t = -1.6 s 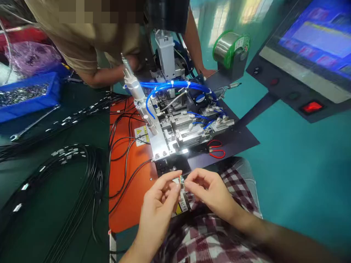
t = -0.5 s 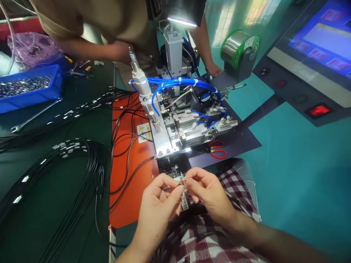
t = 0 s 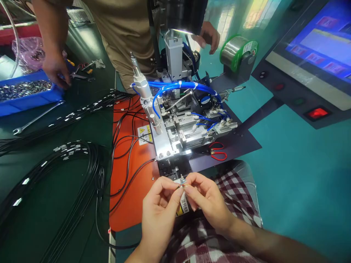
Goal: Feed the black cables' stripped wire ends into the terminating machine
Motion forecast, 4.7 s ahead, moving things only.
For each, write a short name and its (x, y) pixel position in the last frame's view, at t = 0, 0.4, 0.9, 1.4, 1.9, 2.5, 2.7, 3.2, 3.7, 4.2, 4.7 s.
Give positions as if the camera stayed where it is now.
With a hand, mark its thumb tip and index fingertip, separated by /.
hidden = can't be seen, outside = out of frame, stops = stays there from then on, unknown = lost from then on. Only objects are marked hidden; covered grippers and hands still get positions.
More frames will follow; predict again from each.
black cable with stripped wire ends: (182, 186) (181, 184) (179, 184) (179, 181) (182, 186) (182, 185) (179, 182) (178, 183) (181, 183) (175, 171) (176, 168)
left hand: (186, 188)/(178, 194) (180, 184)/(182, 189) (180, 182)/(181, 186) (181, 184)/(177, 187) (182, 193)/(184, 197) (184, 185)/(182, 191) (181, 182)/(178, 186) (179, 180)/(177, 187) (181, 186)/(178, 188) (174, 174)/(173, 173) (167, 177)/(175, 170)
right hand: (184, 185)/(187, 191) (183, 187)/(188, 193) (182, 188)/(183, 193) (184, 175)/(183, 178) (187, 185)/(188, 188) (185, 176)/(187, 182) (183, 180)/(183, 183) (183, 184)/(183, 188) (182, 183)/(188, 188) (180, 169)/(185, 172) (179, 165)/(182, 170)

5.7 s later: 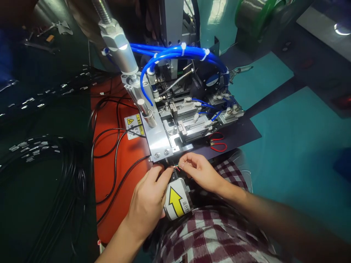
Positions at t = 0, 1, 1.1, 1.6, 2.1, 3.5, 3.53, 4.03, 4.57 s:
right hand: (177, 164)/(181, 167) (180, 163)/(180, 167) (179, 162)/(181, 168) (175, 163)/(175, 167) (175, 164)/(176, 166) (179, 170)/(181, 174) (179, 170)/(181, 175) (179, 164)/(183, 169) (174, 162)/(182, 171)

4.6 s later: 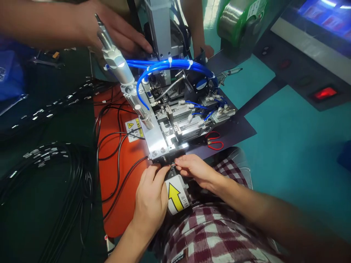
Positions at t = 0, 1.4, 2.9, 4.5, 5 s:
black cable with stripped wire ends: hidden hidden hidden (171, 228) (181, 196)
left hand: (162, 179)/(170, 167) (150, 193)/(152, 176) outside unknown
right hand: (171, 160)/(179, 168) (165, 161)/(174, 167) (214, 195)/(214, 190) (174, 218)/(174, 215) (184, 189)/(184, 190)

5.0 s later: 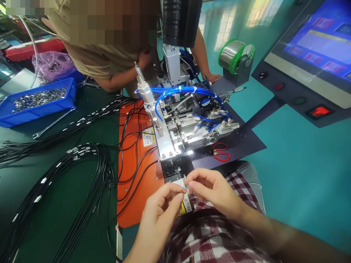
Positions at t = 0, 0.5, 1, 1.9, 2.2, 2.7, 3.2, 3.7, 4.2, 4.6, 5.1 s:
black cable with stripped wire ends: (184, 191) (184, 187) (183, 185) (183, 186) (182, 183) (178, 183) (184, 188) (184, 185) (184, 187) (186, 189) (190, 194)
left hand: (186, 195)/(187, 197) (191, 187)/(186, 193) (182, 194)/(187, 187) (182, 194)/(186, 190) (184, 185)/(182, 186) (178, 180)/(177, 186) (185, 187)/(183, 191) (187, 187)/(185, 189) (187, 187)/(184, 191) (190, 189)/(186, 192) (192, 196)/(192, 199)
right hand: (186, 185)/(186, 188) (187, 182)/(188, 188) (188, 184)/(194, 190) (188, 189)/(190, 198) (188, 186)/(188, 190) (186, 187)/(186, 194) (191, 190)/(190, 195) (187, 185)/(187, 186) (186, 185)/(187, 186) (189, 184)/(191, 187) (194, 187)/(195, 191)

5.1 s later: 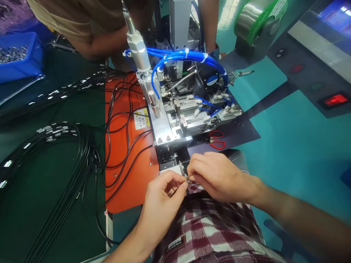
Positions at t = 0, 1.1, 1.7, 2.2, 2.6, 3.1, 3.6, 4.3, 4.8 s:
black cable with stripped wire ends: (187, 181) (190, 186) (195, 193) (186, 182) (186, 178) (187, 176) (189, 180) (182, 174) (174, 160)
left hand: (189, 184)/(189, 186) (192, 188)/(191, 193) (198, 193)/(195, 196) (190, 180)/(187, 185) (189, 179)/(186, 184) (187, 177)/(184, 179) (190, 177)/(186, 182) (181, 172)/(181, 178) (176, 162)/(172, 159)
right hand: (192, 174)/(193, 179) (195, 181)/(197, 184) (200, 186)/(202, 191) (191, 187)/(192, 184) (189, 178)/(191, 182) (188, 177)/(192, 183) (191, 179)/(196, 183) (184, 173)/(188, 178) (177, 158)/(182, 163)

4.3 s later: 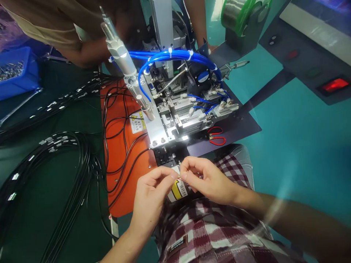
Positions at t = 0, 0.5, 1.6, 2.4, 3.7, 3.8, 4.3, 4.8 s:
black cable with stripped wire ends: (179, 176) (170, 162) (171, 156) stops
left hand: (178, 174)/(178, 180) (172, 164)/(169, 161) (162, 164)/(170, 157) stops
right hand: (180, 175)/(185, 179) (173, 160)/(178, 164) (173, 152)/(178, 156) (177, 153)/(177, 157) stops

